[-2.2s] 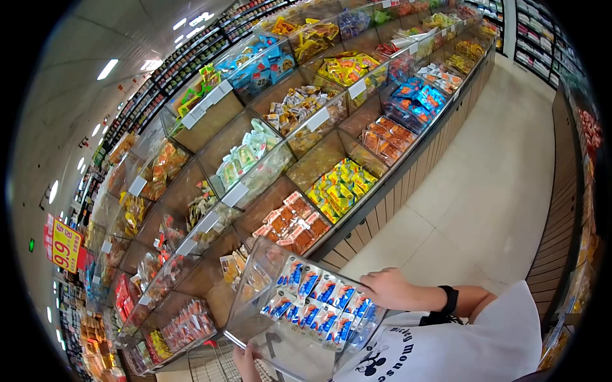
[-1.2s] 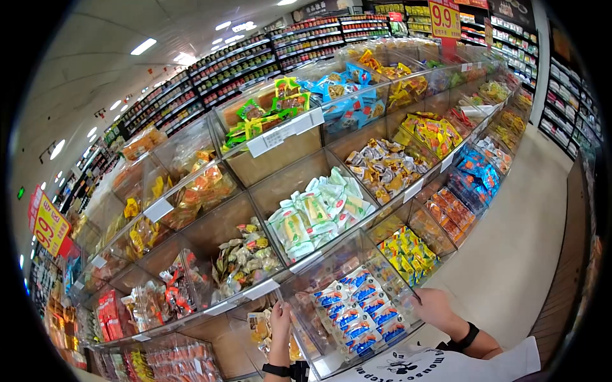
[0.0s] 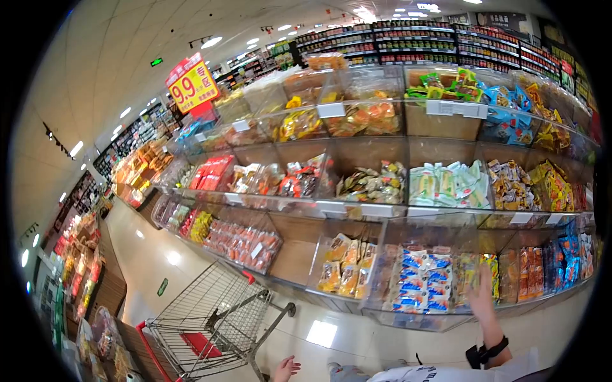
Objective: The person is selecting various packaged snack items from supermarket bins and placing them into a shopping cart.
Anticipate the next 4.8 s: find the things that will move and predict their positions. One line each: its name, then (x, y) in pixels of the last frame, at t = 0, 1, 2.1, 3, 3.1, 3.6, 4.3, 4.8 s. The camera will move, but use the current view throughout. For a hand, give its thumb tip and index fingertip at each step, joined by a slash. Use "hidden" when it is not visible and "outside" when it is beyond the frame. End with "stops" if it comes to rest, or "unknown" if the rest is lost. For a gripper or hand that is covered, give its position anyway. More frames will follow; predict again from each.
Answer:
clear bin of dark meat snacks in orange-trimmed packs: (304, 175) (304, 175) (301, 181) (289, 203) (289, 208) (283, 227) (264, 246) (264, 245)
left hand: (291, 360)/(293, 357) (254, 305)/(259, 302) (243, 223)/(245, 218) (236, 213)/(237, 217) (236, 225)/(239, 228) (228, 241)/(228, 242) (209, 261)/(211, 268) (213, 265)/(213, 266)
right hand: (470, 288)/(480, 268) (302, 310)/(299, 294) (285, 198)/(283, 194) (267, 222)/(265, 217) (262, 225)/(263, 220) (292, 179)/(296, 172) (282, 209)/(287, 205) (287, 212)/(292, 208)

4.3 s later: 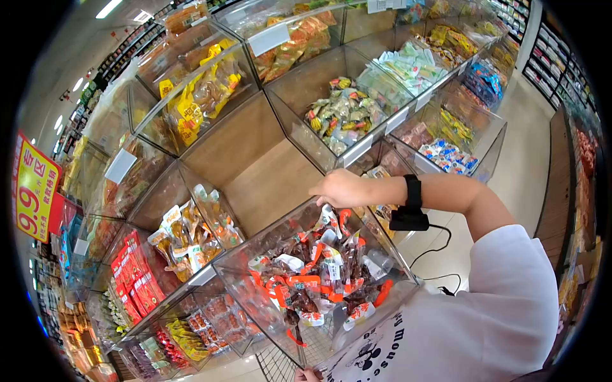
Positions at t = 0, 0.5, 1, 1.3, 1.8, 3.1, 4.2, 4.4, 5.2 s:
clear bin of dark meat snacks in orange-trimmed packs: (320, 277) (319, 277) (319, 278) (330, 260) (310, 287) (327, 264) (322, 253) stops
left hand: (305, 366)/(314, 367) (312, 362)/(317, 363) (319, 357)/(319, 365) (328, 347)/(326, 356) (328, 365)/(329, 369) (331, 322)/(339, 321) (334, 324)/(336, 319) (336, 331)/(339, 327) (328, 321)/(335, 319)
right hand: (321, 207)/(320, 196) (336, 202)/(334, 192) (329, 204)/(330, 195) (348, 188)/(353, 181) (317, 203)/(314, 200) (401, 238)/(404, 234) (360, 208)/(355, 194) (361, 209)/(349, 198) (385, 215)/(380, 209)

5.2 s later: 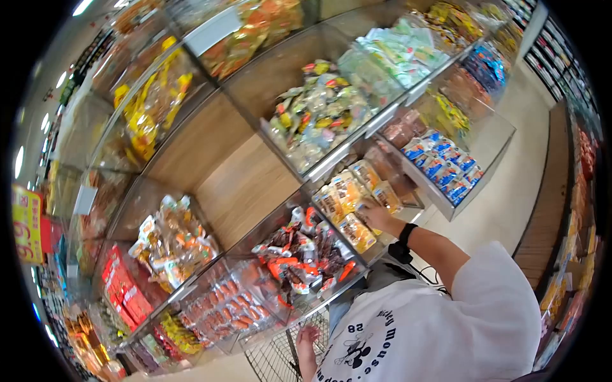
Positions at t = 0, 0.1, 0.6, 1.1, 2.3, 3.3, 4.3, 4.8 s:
dark meat snack packet with orange edge: hidden hidden hidden (310, 299) (321, 348) stops
dark meat snack packet with orange edge: hidden hidden hidden hidden hidden (289, 333) (329, 373) (329, 373)
left hand: (304, 328)/(312, 325) (300, 328)/(308, 326) (289, 306)/(292, 302) (286, 323)/(293, 310) (342, 375)/(339, 371) (305, 366)/(287, 366) (306, 355)/(304, 349) (294, 333)/(286, 328)
right hand: (366, 219)/(360, 212) (359, 214)/(355, 207) (290, 242)/(285, 239) (316, 311)/(309, 312) (306, 357)/(300, 357) (275, 349)/(275, 345) (287, 271)/(275, 265) (277, 292)/(277, 290)

